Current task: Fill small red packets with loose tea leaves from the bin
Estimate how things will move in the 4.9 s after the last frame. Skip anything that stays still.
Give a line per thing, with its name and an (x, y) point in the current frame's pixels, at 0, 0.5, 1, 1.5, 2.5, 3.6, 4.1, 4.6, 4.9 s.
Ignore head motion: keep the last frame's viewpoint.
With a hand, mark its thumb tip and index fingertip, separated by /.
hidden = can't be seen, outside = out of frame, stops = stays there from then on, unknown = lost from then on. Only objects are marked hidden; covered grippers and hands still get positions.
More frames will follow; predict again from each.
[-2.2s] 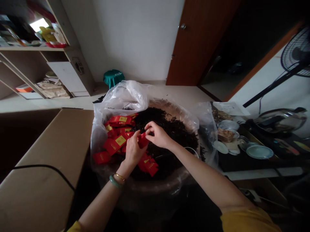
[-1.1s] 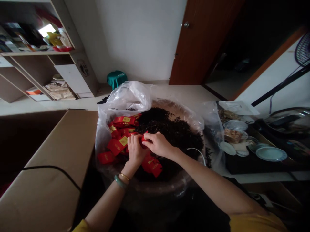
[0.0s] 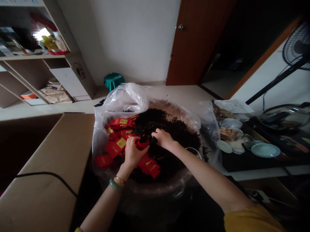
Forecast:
red tea packet: (142, 145) (142, 143) (142, 143) (145, 145) (140, 141) (147, 146) (146, 145) (141, 153) (141, 152)
handful of dark tea leaves: (153, 139) (148, 135) (144, 138) hidden hidden hidden hidden hidden hidden
left hand: (146, 145)/(140, 140) (147, 144)/(140, 139) (147, 144)/(139, 138) (149, 147)/(144, 140) (145, 142)/(140, 133) (155, 153)/(149, 143) (152, 154)/(145, 138) (148, 150)/(141, 144) (149, 151)/(140, 143)
right hand: (157, 140)/(153, 138) (151, 138)/(142, 132) (147, 137)/(137, 130) (153, 144)/(150, 146) (155, 131)/(149, 125) (148, 153)/(151, 150) (151, 147)/(148, 144) (154, 140)/(147, 139) (150, 157)/(143, 151)

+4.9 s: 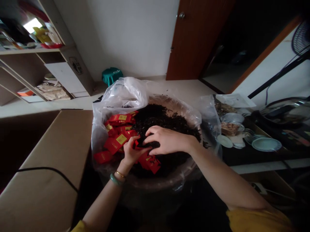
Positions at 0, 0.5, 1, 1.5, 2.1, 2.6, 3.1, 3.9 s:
red tea packet: (140, 148) (144, 142) (143, 142) (144, 146) (140, 143) (140, 143) (144, 146) (146, 150)
black handheld heat sealer: (167, 152) (167, 152) (167, 152) (167, 152) (169, 151) (168, 134) (158, 131) (150, 139)
left hand: (149, 147)/(139, 139) (143, 137)/(143, 139) (142, 136)/(141, 136) (150, 143)/(149, 140) (145, 138)/(144, 137) (145, 138)/(144, 137) (150, 142)/(149, 141) (152, 146)/(151, 144)
right hand: (149, 153)/(143, 147) (145, 138)/(145, 136) (143, 136)/(145, 131) (141, 136)/(144, 135) (178, 148)/(171, 142) (172, 137)/(171, 132) (160, 135)/(160, 129) (154, 143)/(155, 138)

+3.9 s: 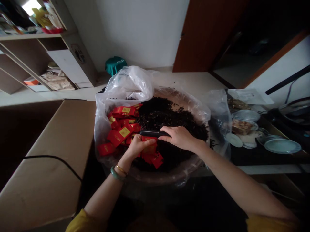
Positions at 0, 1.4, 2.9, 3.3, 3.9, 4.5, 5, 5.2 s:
red tea packet: (149, 144) (145, 144) (147, 149) (115, 131) (113, 137) stops
red tea packet: hidden hidden hidden (144, 149) (146, 150) (145, 130) (150, 132) (151, 132)
black handheld heat sealer: (155, 134) (153, 131) (153, 124) (160, 125) (163, 131) (160, 145) stops
left hand: (156, 141)/(155, 139) (154, 139)/(152, 138) (150, 132)/(150, 140) (112, 118)/(115, 119) (143, 148)/(144, 142) (139, 133)/(133, 133) (150, 136)/(149, 130) (149, 135)/(149, 130)
right hand: (159, 138)/(159, 133) (159, 135)/(154, 129) (152, 136)/(154, 131) (162, 131)/(166, 127) (174, 137)/(174, 134) (168, 140)/(166, 137) (158, 129)/(153, 117) (159, 128)/(154, 117)

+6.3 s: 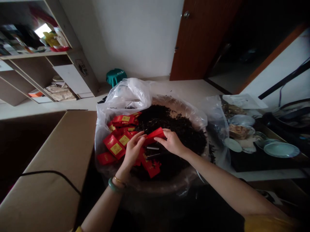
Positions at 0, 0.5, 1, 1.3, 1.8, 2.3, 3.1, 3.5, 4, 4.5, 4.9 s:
red tea packet: (153, 137) (150, 140) (152, 141) (148, 138) (153, 145) (143, 139) (144, 139) (144, 139) (145, 141) (147, 141) (142, 141)
handful of dark tea leaves: hidden hidden hidden hidden hidden hidden (159, 138) (163, 128) (154, 132) (154, 134) hidden
left hand: (145, 138)/(144, 133) (138, 135)/(139, 145) (141, 137)/(133, 149) (145, 141)/(138, 131) (147, 147)/(151, 136) (145, 142)/(141, 134) (146, 143)/(142, 134) (147, 143)/(142, 134) (149, 144)/(144, 134) (151, 144)/(145, 134) (150, 143)/(141, 133)
right hand: (154, 138)/(153, 138) (154, 134)/(150, 139) (155, 135)/(149, 138) (153, 135)/(145, 137) (152, 137)/(141, 146) (159, 134)/(161, 124) (164, 144)/(158, 134) (160, 133)/(157, 126) (155, 137)/(150, 125) (153, 138)/(147, 127) (156, 130)/(147, 125)

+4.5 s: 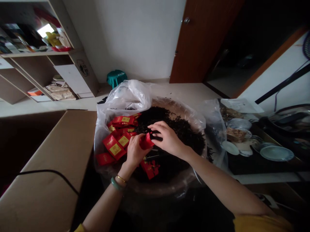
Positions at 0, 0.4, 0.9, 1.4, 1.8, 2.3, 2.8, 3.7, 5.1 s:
red tea packet: (147, 142) (141, 142) (143, 141) (144, 142) (149, 144) (150, 145) (134, 135) (139, 137) (146, 144)
black handheld heat sealer: (159, 154) (159, 154) (159, 154) (159, 154) (159, 154) (158, 153) (157, 152) (157, 130) (154, 133)
left hand: (150, 145)/(145, 135) (149, 144)/(141, 134) (147, 143)/(142, 134) (151, 148)/(143, 132) (149, 146)/(151, 139) (154, 148)/(153, 142) (137, 135)/(133, 132) (141, 138)/(139, 133) (148, 144)/(147, 140)
right hand: (152, 139)/(146, 128) (155, 131)/(147, 126) (150, 139)/(147, 136) (148, 147)/(146, 135) (152, 134)/(153, 137) (150, 140)/(154, 143) (164, 156)/(160, 151) (159, 137)/(161, 131) (155, 142)/(153, 131)

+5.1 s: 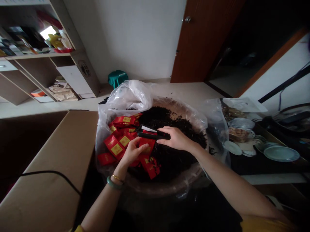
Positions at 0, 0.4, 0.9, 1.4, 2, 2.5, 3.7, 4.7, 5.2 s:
red tea packet: (147, 144) (148, 145) (139, 142) (148, 144) (146, 145) (146, 145) (146, 149) (147, 152) (143, 141)
black handheld heat sealer: (155, 133) (155, 133) (157, 135) (159, 133) (156, 135) (155, 135) (152, 139) (152, 134) (153, 134)
left hand: (149, 144)/(148, 140) (151, 145)/(150, 140) (144, 141)/(143, 135) (147, 142)/(145, 140) (141, 137)/(140, 137) (150, 145)/(148, 139) (148, 143)/(142, 133) (146, 139)/(146, 144) (135, 134)/(134, 136)
right hand: (156, 142)/(154, 131) (157, 139)/(154, 132) (161, 144)/(157, 130) (164, 140)/(159, 128) (160, 140)/(156, 134) (159, 141)/(156, 133) (156, 143)/(153, 139) (151, 139)/(151, 136) (150, 140)/(151, 143)

